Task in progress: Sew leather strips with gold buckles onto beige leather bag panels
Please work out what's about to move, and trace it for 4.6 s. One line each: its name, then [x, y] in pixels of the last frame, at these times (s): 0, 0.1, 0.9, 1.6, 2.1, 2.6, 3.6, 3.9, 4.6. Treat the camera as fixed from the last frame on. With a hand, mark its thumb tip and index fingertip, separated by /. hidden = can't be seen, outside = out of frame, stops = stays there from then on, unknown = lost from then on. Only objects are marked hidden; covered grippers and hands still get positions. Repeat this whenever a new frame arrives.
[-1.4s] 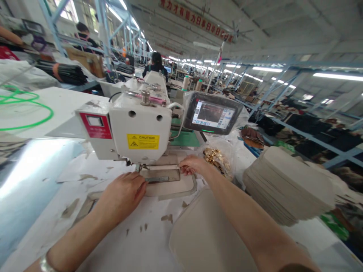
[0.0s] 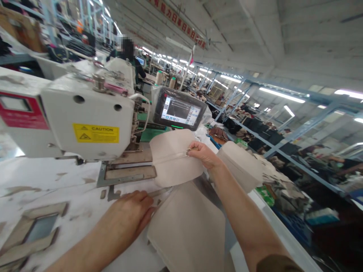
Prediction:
beige leather bag panel: [177, 157] [177, 157] [240, 161] stops
beige leather bag panel: hidden hidden hidden [172, 230] [144, 246] [159, 236] [139, 177] [140, 176] [143, 175]
stack of blank beige panels: [187, 227] [187, 227] [187, 234] [178, 242] [173, 235] [169, 248] [166, 234] stops
left hand: [151, 207]/[151, 212] [158, 208]/[160, 206] [162, 211]/[168, 198] [148, 213]/[152, 186] [136, 206]/[146, 202] [135, 200]/[140, 190] [134, 223]/[127, 203] [135, 219]/[128, 201] [135, 218]/[134, 211]
right hand: [188, 154]/[191, 151] [188, 154]/[191, 151] [197, 214]/[199, 192] [190, 189]/[189, 189] [181, 193]/[178, 180] [186, 195]/[185, 189] [152, 153]/[152, 151] [156, 150]/[158, 142] [164, 203]/[163, 185]

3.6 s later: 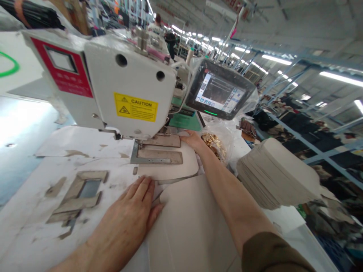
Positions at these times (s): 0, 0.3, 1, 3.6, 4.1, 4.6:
gold buckle: hidden hidden hidden [179, 151] [173, 157] [176, 153]
left hand: [162, 205]/[155, 183] [163, 201]/[155, 182] [163, 200]/[160, 192] unknown
right hand: [178, 138]/[178, 136] [183, 136]/[185, 128] [190, 191]/[188, 173] [181, 153]/[182, 150] [175, 164]/[167, 156] [174, 161]/[171, 160]

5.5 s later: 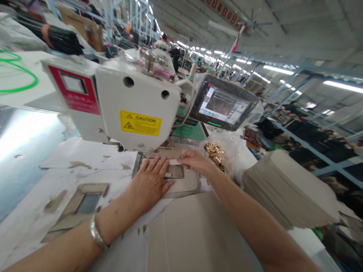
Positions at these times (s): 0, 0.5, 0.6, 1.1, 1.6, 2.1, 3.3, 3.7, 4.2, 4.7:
beige leather bag panel: [173, 175] [176, 176] [176, 176] [175, 176] [175, 177] [176, 175] [175, 173] [175, 174] [174, 173] [161, 174]
beige leather strip: [170, 162] [171, 162] [171, 162] [173, 162] [173, 162] [172, 162] [165, 162] [166, 162] [166, 162] [155, 161]
left hand: [170, 180]/[167, 162] [171, 179]/[168, 163] [171, 180]/[168, 163] [171, 180]/[168, 163] [171, 180]/[168, 164] [171, 180]/[168, 163] [172, 178]/[180, 167] [162, 178]/[160, 165] [154, 177]/[153, 167] [143, 176]/[139, 169]
right hand: [177, 161]/[181, 162] [179, 166]/[187, 166] [180, 165]/[187, 165] [183, 160]/[187, 159] [182, 161]/[186, 160] [181, 163]/[185, 161] [179, 165]/[183, 162] [182, 163]/[186, 164] [182, 163]/[185, 166] [173, 164]/[174, 165]

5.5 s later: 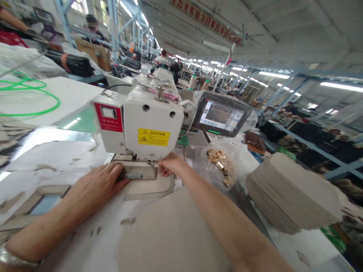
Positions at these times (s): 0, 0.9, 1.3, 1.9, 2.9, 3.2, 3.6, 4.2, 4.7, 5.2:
beige leather bag panel: [145, 177] [175, 174] [174, 175] [205, 165] [301, 182] stops
beige leather bag panel: hidden [216, 237] [216, 237] [216, 237] [226, 253] [230, 237] [185, 179] [176, 176] stops
beige leather strip: [140, 164] [171, 165] [170, 165] [201, 165] hidden hidden hidden hidden hidden hidden
gold buckle: [159, 165] [190, 165] [189, 166] [219, 160] hidden hidden hidden hidden hidden hidden
left hand: [128, 178]/[122, 176] [151, 186]/[150, 190] [149, 189]/[148, 195] [166, 203]/[165, 209] [204, 216]/[202, 220] [185, 210]/[190, 203] [174, 223]/[177, 202] [172, 228]/[167, 199] [173, 227]/[169, 199] [173, 225]/[167, 198]
right hand: [158, 167]/[158, 167] [186, 166]/[189, 167] [187, 167]/[190, 168] [215, 163]/[219, 162] [257, 227]/[248, 209] [236, 205]/[230, 201] [199, 164]/[196, 163] [189, 159]/[188, 159] [188, 157]/[187, 158] [188, 158]/[185, 155]

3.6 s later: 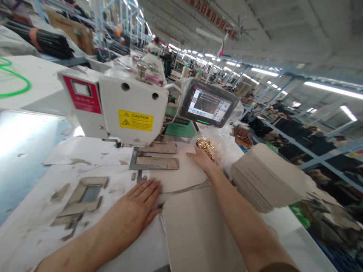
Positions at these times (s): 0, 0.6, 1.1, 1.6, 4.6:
beige leather bag panel: [173, 168] [165, 165] [165, 164] [164, 165] [164, 168]
left hand: [159, 207]/[163, 188] [157, 211]/[154, 186] [158, 211]/[156, 186] [158, 209]/[154, 185] [134, 171]/[134, 173]
right hand: [187, 154]/[184, 153] [178, 149]/[177, 149] [177, 148]/[176, 148] [177, 148]/[175, 146] [168, 157]/[173, 156]

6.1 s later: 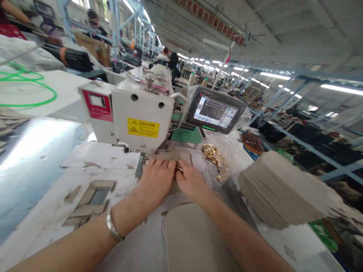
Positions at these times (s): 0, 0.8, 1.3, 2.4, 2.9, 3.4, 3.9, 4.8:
left hand: [169, 170]/[172, 169] [168, 177]/[164, 161] [169, 178]/[165, 162] [166, 177]/[161, 162] [166, 177]/[161, 161] [165, 177]/[161, 162] [165, 177]/[161, 162] [160, 176]/[156, 168]
right hand: [179, 171]/[174, 170] [170, 161]/[176, 164] [174, 161]/[176, 162] [177, 164]/[183, 166] [178, 160]/[183, 159] unknown

